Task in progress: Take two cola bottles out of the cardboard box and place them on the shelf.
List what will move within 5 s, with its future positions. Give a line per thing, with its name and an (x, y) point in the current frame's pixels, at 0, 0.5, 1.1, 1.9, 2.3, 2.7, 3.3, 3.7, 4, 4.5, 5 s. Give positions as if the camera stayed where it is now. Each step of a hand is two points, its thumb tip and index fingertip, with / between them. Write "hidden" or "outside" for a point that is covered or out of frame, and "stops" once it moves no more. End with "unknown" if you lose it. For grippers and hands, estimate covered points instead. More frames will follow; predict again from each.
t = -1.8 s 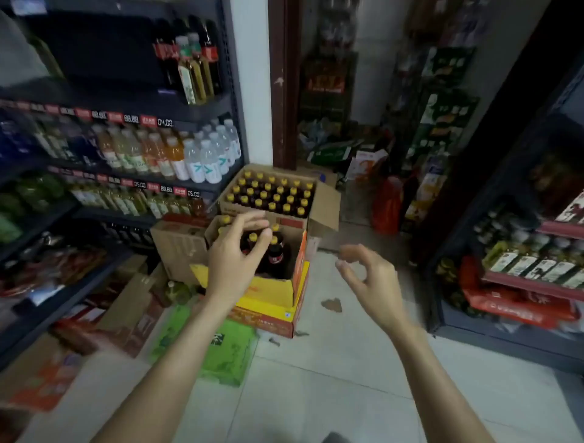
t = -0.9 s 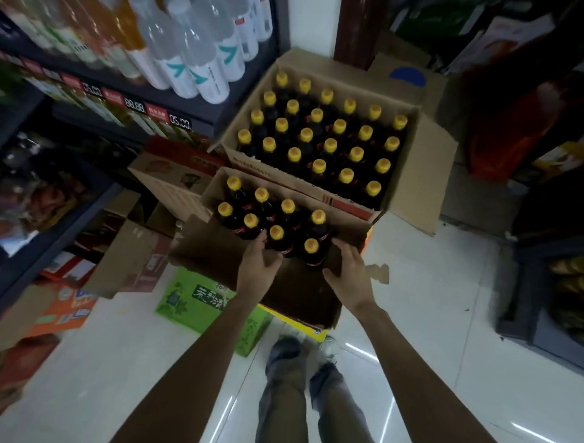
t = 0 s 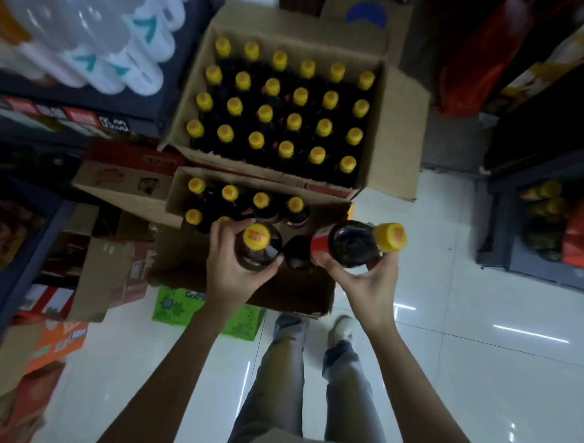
cola bottle with yellow cap: (258, 247) outside hidden hidden hidden hidden hidden hidden hidden hidden hidden
cola bottle with yellow cap: (347, 244) outside hidden hidden hidden hidden hidden hidden hidden hidden hidden
left hand: (281, 255)/(253, 223) outside unknown
right hand: (319, 255)/(355, 231) outside unknown

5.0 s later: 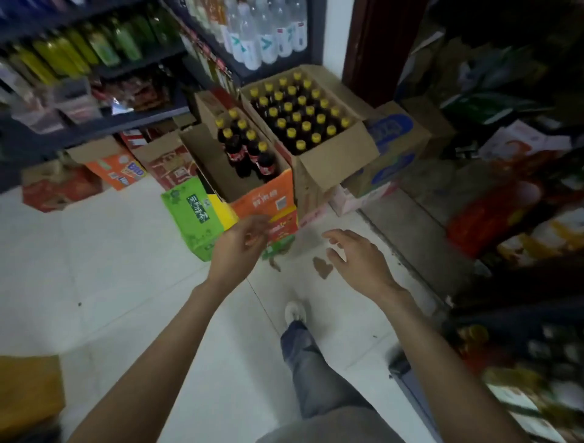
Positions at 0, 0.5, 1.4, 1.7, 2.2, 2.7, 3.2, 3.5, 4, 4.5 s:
cola bottle with yellow cap: (237, 153) (237, 153) (233, 150) (219, 138) (226, 134) (419, 349) hidden hidden hidden hidden
cola bottle with yellow cap: (266, 163) (266, 163) (262, 163) (250, 144) (261, 193) outside hidden hidden hidden hidden
left hand: (265, 235)/(272, 225) (212, 144)/(209, 134) (239, 154)/(231, 143) (225, 146)/(216, 131) (230, 147)/(236, 121) (431, 387)/(482, 330) unknown
right hand: (330, 247)/(325, 233) (256, 142)/(263, 131) (252, 165)/(270, 159) (238, 147)/(262, 140) (246, 200)/(279, 187) outside unknown

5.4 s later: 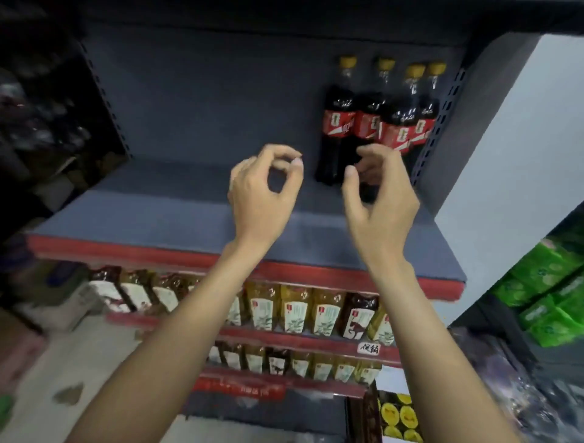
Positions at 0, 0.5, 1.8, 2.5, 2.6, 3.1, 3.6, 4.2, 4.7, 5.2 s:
cola bottle with yellow cap: outside outside outside outside outside outside outside outside outside (150, 224)
cola bottle with yellow cap: outside outside outside outside outside outside outside outside outside (256, 273)
left hand: (296, 158)/(296, 156) outside/(0, 385) outside outside outside outside outside outside outside/(10, 356) (171, 224)/(190, 189)
right hand: (356, 165)/(362, 150) (61, 412)/(66, 375) outside outside outside outside outside outside (29, 426)/(102, 401) (261, 250)/(305, 237)

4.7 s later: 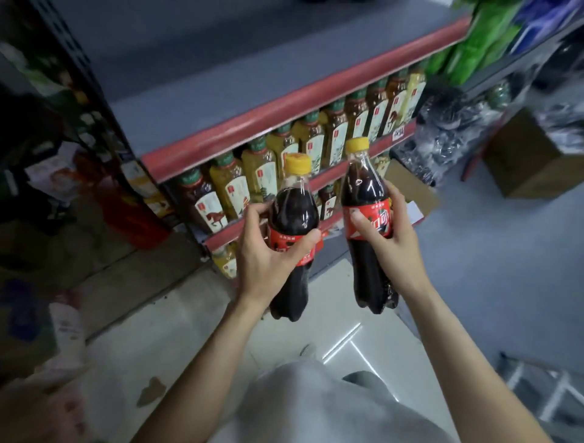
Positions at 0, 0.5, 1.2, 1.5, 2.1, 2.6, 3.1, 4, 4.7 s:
cola bottle with yellow cap: (293, 237) outside outside outside outside outside stops
cola bottle with yellow cap: (369, 227) outside outside outside outside hidden hidden hidden hidden
left hand: (317, 233)/(282, 211) outside outside outside outside (378, 22)/(369, 13) outside outside outside
right hand: (356, 215)/(375, 179) outside outside outside outside outside (197, 363)/(175, 356) outside outside

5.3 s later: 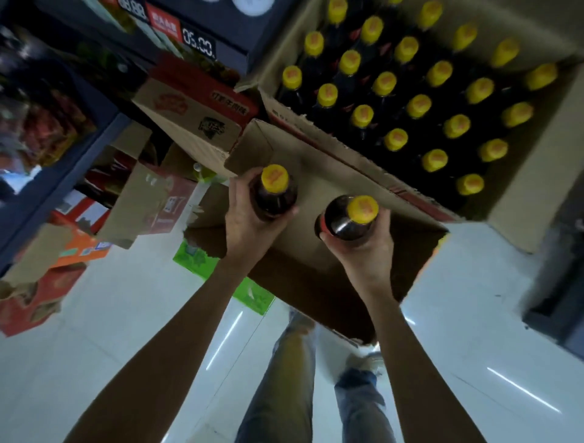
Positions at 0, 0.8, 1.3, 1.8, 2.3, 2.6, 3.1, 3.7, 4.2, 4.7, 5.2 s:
cola bottle with yellow cap: (347, 219) outside hidden hidden hidden hidden hidden hidden hidden hidden hidden

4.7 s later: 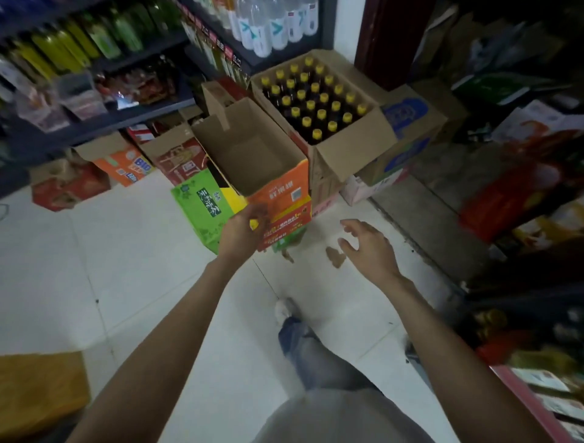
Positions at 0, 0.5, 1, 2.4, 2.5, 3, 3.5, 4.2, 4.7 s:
cola bottle with yellow cap: (332, 130) (332, 130) (307, 132) (373, 136) (407, 168) hidden hidden hidden hidden
cola bottle with yellow cap: (317, 138) (317, 138) (317, 143) (415, 178) (467, 238) hidden hidden hidden hidden
left hand: (268, 218)/(267, 209) (281, 122)/(281, 116) (309, 133)/(310, 119) (409, 104)/(411, 108) (454, 136)/(454, 142) unknown
right hand: (341, 239)/(343, 223) (324, 136)/(328, 128) (316, 143)/(320, 132) (463, 163)/(460, 160) (542, 223)/(537, 211) unknown

